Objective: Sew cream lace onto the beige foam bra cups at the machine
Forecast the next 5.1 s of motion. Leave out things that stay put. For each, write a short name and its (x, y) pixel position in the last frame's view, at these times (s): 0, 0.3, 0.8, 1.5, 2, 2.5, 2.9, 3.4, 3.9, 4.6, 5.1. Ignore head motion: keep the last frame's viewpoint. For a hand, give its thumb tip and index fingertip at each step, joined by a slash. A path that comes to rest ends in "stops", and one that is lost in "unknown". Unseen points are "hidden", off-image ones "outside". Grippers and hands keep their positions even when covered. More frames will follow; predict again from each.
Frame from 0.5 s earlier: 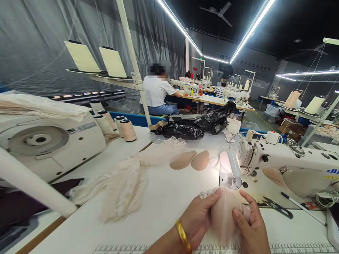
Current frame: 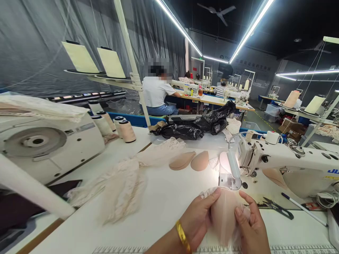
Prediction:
beige foam bra cup with cream lace attached: (225, 213) (225, 213) (224, 208) (236, 223) (230, 200) (231, 200) (231, 198) (233, 193) (231, 191) (234, 191) (234, 189)
left hand: (222, 186)/(228, 189) (227, 190)/(231, 192) (227, 188)/(229, 188) (223, 247)/(218, 253) (219, 213)/(220, 219) (221, 209)/(221, 215) (222, 211)/(223, 216) (222, 198)/(224, 203) (217, 191)/(219, 197) (228, 186)/(227, 194) unknown
right hand: (238, 206)/(238, 193) (238, 207)/(238, 192) (228, 237)/(241, 194) (236, 206)/(233, 211) (243, 194)/(233, 199) (243, 192)/(233, 193) (245, 192)/(235, 194) (245, 191)/(235, 191) (243, 203)/(236, 211) (248, 191)/(240, 189) (248, 188)/(241, 185)

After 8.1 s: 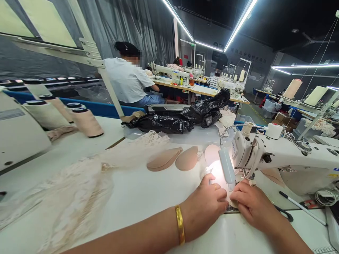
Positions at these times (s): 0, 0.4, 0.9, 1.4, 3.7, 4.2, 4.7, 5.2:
beige foam bra cup with cream lace attached: (224, 188) (224, 183) (219, 169) (211, 170) hidden hidden hidden hidden
beige teardrop foam bra cup: (187, 159) (187, 159) (187, 159) (183, 168) stops
sheer cream lace piece: hidden hidden hidden hidden (87, 164) (192, 241) outside outside
black thread snips: (283, 214) (283, 214) (283, 214) (283, 214) (283, 214) (283, 214) (275, 210) (204, 241)
left hand: (217, 206)/(219, 210) (217, 191)/(215, 197) (203, 164)/(214, 153) (209, 192)/(210, 199) (93, 114)/(98, 116) outside/(177, 253) unknown
right hand: (240, 199)/(233, 206) (240, 196)/(228, 194) (240, 195)/(229, 191) (240, 194)/(229, 190) unknown

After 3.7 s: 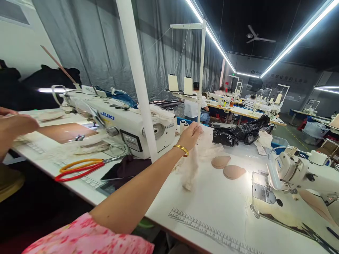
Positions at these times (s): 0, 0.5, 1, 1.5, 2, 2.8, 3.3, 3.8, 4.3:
beige foam bra cup: (220, 162) (220, 162) (220, 162) (220, 162) (220, 162) (220, 162) (220, 162) (224, 159) (249, 207)
sheer cream lace piece: (197, 152) (249, 211) (245, 218) (240, 226) (252, 202) (257, 219) (246, 231) (238, 220) (236, 220)
cream lace piece: (191, 169) (236, 224) (233, 231) (230, 239) (222, 208) (215, 180) stops
black thread snips: (314, 235) (314, 235) (316, 229) (257, 210) (297, 225) (313, 220) stops
left hand: (204, 128)/(203, 129) (250, 214)/(239, 216) unknown

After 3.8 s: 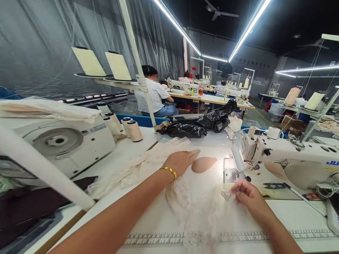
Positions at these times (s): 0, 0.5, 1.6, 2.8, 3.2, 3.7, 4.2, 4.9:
beige foam bra cup: (191, 155) (219, 198) (229, 187) (233, 187) (235, 184) (236, 182) (230, 183) (223, 212)
sheer cream lace piece: (209, 215) (205, 218) (217, 180) (223, 180) (226, 179) (226, 178) (226, 182) (223, 212)
left hand: (201, 157)/(200, 151) (215, 186)/(216, 193) (221, 188)/(220, 193) (231, 184)/(232, 187) (233, 179)/(233, 183) (233, 179)/(231, 181) (224, 190)/(232, 184) (217, 185)/(224, 196)
right hand: (234, 193)/(233, 192) (239, 185)/(234, 185) (241, 188)/(232, 193) (244, 189)/(235, 188) (246, 188)/(237, 185) (246, 185)/(238, 184) (236, 182)/(235, 178) (237, 212)/(242, 192)

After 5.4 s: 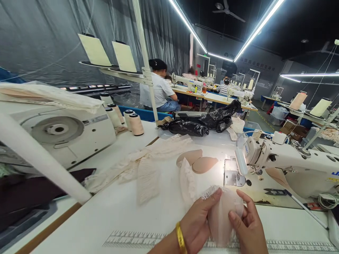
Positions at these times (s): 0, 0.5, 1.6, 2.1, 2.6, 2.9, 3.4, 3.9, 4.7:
beige foam bra cup: (224, 214) (225, 213) (234, 195) (236, 193) (237, 192) (237, 192) (236, 191) (236, 187) (237, 186)
sheer cream lace piece: (221, 212) (222, 210) (234, 211) (236, 209) (237, 210) (237, 210) (235, 207) (238, 202) (238, 193)
left hand: (223, 187)/(229, 194) (225, 186)/(228, 192) (226, 207)/(224, 209) (228, 205)/(225, 207) (229, 203)/(226, 207) (230, 202)/(226, 206) (229, 200)/(228, 203) (223, 190)/(224, 195) (228, 182)/(226, 189)
right hand: (232, 211)/(236, 191) (235, 208)/(236, 191) (247, 190)/(238, 193) (248, 188)/(239, 189) (249, 190)/(239, 190) (249, 190)/(239, 189) (250, 188)/(239, 186) (249, 192)/(239, 191) (252, 192)/(241, 188)

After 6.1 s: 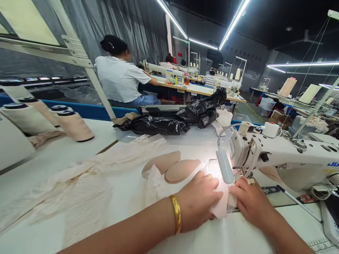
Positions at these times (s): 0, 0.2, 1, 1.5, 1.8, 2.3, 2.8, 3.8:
beige foam bra cup: (221, 198) (223, 196) (226, 190) (225, 190) (225, 191) (222, 184) (221, 181) (219, 168)
sheer cream lace piece: (220, 193) (223, 194) (227, 192) (226, 193) (226, 193) (222, 185) (221, 182) (219, 170)
cream lace piece: (155, 184) (155, 184) (155, 184) (155, 184) (155, 184) (155, 184) (155, 184) (151, 212)
left hand: (212, 215)/(210, 208) (210, 204)/(211, 205) (206, 193)/(209, 199) (207, 193)/(211, 198) (208, 194)/(211, 200) (212, 199)/(214, 203) (213, 199)/(213, 204) (144, 200)/(160, 197)
right hand: (242, 196)/(232, 196) (241, 194)/(231, 194) (239, 193)/(226, 179) (245, 183)/(238, 181) (244, 183)/(238, 181) (240, 197)/(231, 200) (239, 197)/(228, 197) (236, 196)/(227, 195)

